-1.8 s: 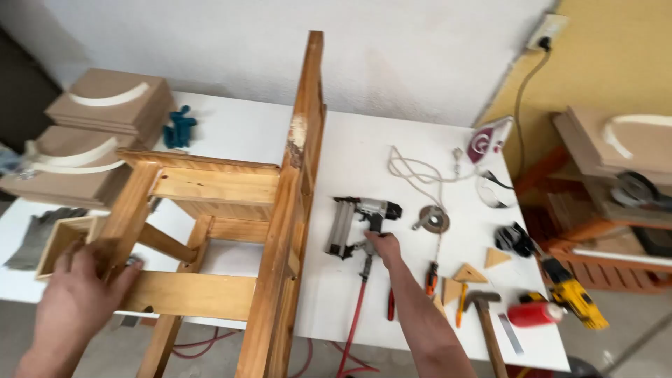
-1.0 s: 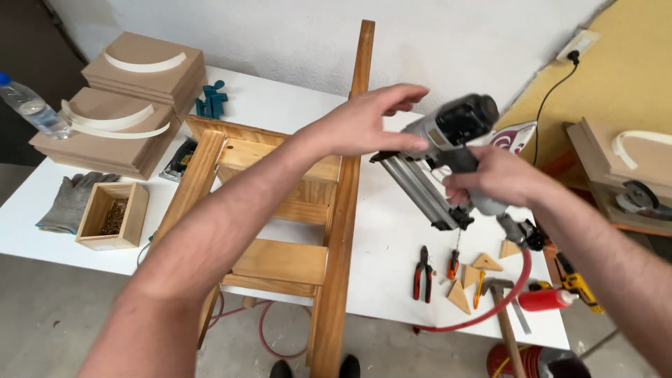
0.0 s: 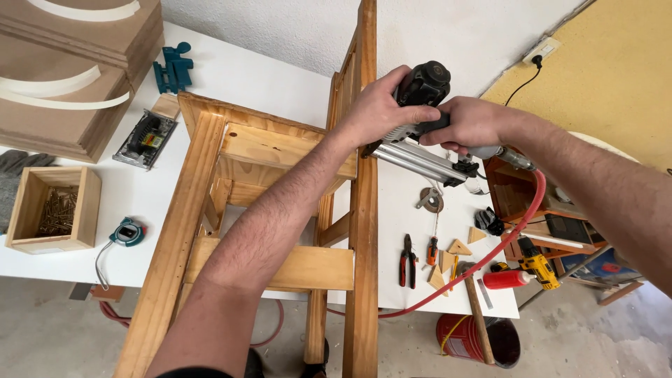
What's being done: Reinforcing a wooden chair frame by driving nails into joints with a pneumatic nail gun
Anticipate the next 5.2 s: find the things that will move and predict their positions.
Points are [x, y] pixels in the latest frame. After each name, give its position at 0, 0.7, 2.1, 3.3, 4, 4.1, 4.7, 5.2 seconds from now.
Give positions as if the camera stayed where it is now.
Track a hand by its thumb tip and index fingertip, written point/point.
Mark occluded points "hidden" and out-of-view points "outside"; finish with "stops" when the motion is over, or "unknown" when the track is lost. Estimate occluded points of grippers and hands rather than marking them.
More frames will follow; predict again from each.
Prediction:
left hand: [439, 113]/[418, 96] [431, 114]/[410, 89] [431, 123]/[411, 95] [431, 123]/[407, 108] [428, 134]/[409, 115] [427, 134]/[411, 113] [430, 136]/[411, 117] [432, 126]/[414, 101]
right hand: [419, 142]/[448, 147] [419, 142]/[447, 138] [421, 148]/[449, 148] [421, 151]/[452, 153] [428, 159]/[450, 158] [427, 159]/[452, 158] [428, 160]/[452, 159] [429, 149]/[446, 148]

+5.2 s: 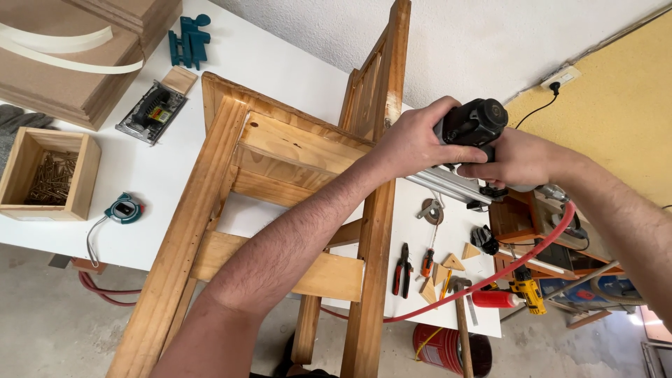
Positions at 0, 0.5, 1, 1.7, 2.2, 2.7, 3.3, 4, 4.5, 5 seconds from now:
black and silver pneumatic nail gun with red hose: [465, 149] [460, 144] [458, 142] [456, 140] [465, 137] [463, 147] [461, 153] [461, 152] [470, 153] [485, 241]
left hand: [484, 157]/[462, 126] [477, 150]/[456, 121] [475, 145]/[448, 122] [472, 146]/[448, 122] [480, 145]/[461, 114] [482, 156]/[458, 128] [476, 158]/[452, 132] [475, 158]/[449, 133] [484, 163]/[461, 130] [504, 280]/[510, 198]
right hand: [461, 173]/[479, 174] [458, 170]/[480, 172] [453, 168]/[477, 173] [452, 168]/[477, 169] [464, 165]/[485, 169] [458, 175]/[485, 182] [457, 179]/[484, 183] [455, 177]/[480, 181] [466, 178]/[487, 178] [478, 272]/[499, 275]

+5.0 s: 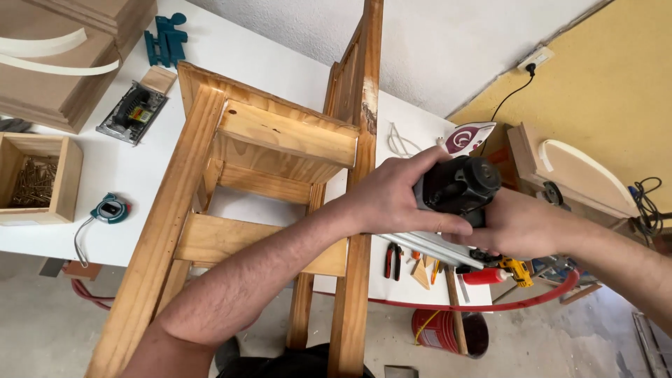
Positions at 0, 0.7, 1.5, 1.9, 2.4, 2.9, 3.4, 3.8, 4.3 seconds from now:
black and silver pneumatic nail gun with red hose: [452, 205] [435, 227] [432, 236] [452, 247] [443, 260] [442, 261] [437, 262] [446, 255] [443, 241]
left hand: [464, 232]/[469, 159] [442, 257]/[431, 202] [436, 270]/[422, 217] [458, 287]/[438, 230] [445, 303]/[430, 244] [443, 304]/[434, 242] [438, 305]/[425, 247] [444, 299]/[436, 236] [446, 277]/[431, 223]
right hand: [451, 237]/[470, 238] [432, 253]/[428, 237] [434, 265]/[433, 254] [453, 276]/[465, 275] [439, 294]/[444, 282] [442, 291]/[447, 288] [438, 292]/[440, 282] [448, 287]/[454, 283] [446, 266]/[449, 258]

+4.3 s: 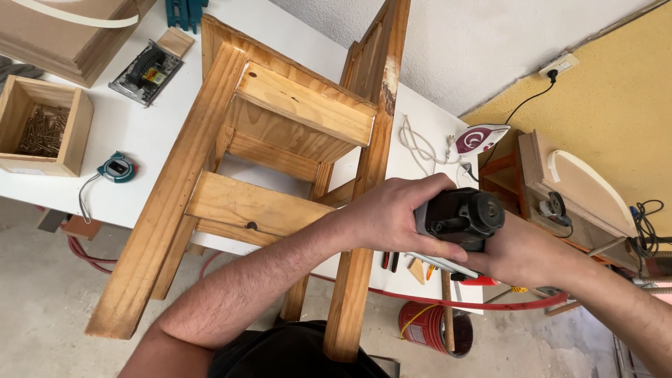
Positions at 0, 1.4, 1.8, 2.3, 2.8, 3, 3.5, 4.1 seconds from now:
black and silver pneumatic nail gun with red hose: [456, 229] [484, 225] [394, 146] [253, 129] [249, 125] [249, 124] [256, 131] [246, 136]
left hand: [460, 261]/[449, 208] [506, 271]/[486, 205] [405, 195]/[377, 117] [230, 155]/[237, 85] [224, 151]/[224, 78] [221, 149]/[222, 78] [225, 153]/[225, 84] [217, 164]/[218, 92]
right hand: [454, 255]/[457, 248] [471, 244]/[470, 236] [391, 186]/[418, 179] [266, 171]/[306, 169] [267, 163]/[307, 175] [269, 166]/[305, 175] [275, 165]/[307, 177] [252, 171]/[278, 182]

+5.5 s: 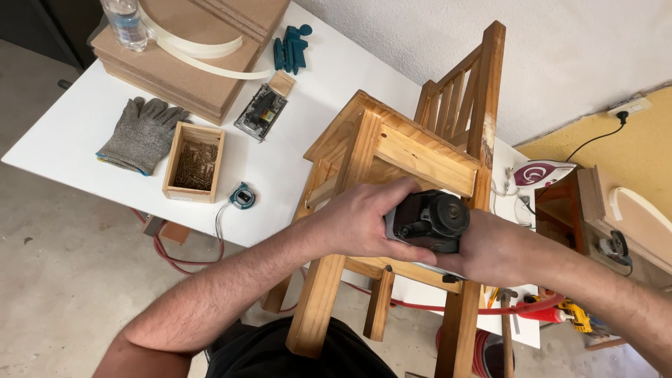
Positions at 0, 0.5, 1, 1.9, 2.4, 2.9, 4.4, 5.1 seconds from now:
black and silver pneumatic nail gun with red hose: [428, 228] [434, 241] [430, 241] [465, 128] [452, 102] [449, 100] [448, 104] [459, 93]
left hand: [435, 260]/[423, 199] [433, 282]/[425, 217] [427, 280]/[415, 221] [467, 133]/[464, 98] [457, 96]/[448, 74] [452, 95]/[443, 75] [452, 103]/[439, 82] [464, 89]/[449, 70]
right hand: [422, 246]/[439, 257] [432, 274]/[439, 254] [430, 275]/[441, 269] [456, 155]/[491, 164] [439, 128]/[470, 133] [436, 128]/[464, 132] [435, 134]/[458, 138] [445, 124]/[462, 127]

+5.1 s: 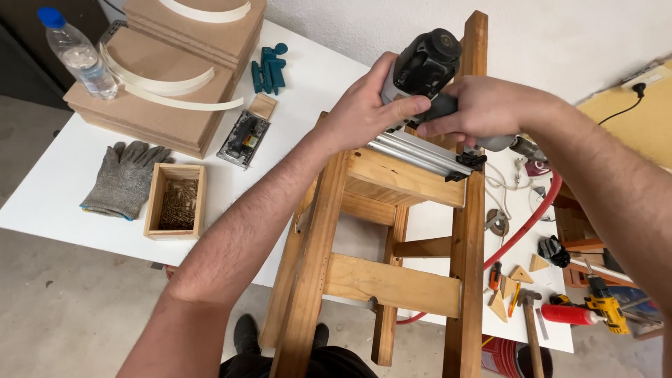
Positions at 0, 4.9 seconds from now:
black and silver pneumatic nail gun with red hose: [426, 102] [511, 267]
left hand: [426, 101]/[412, 79] [231, 342]/[229, 326]
right hand: [418, 135]/[438, 136] [495, 354]/[454, 341]

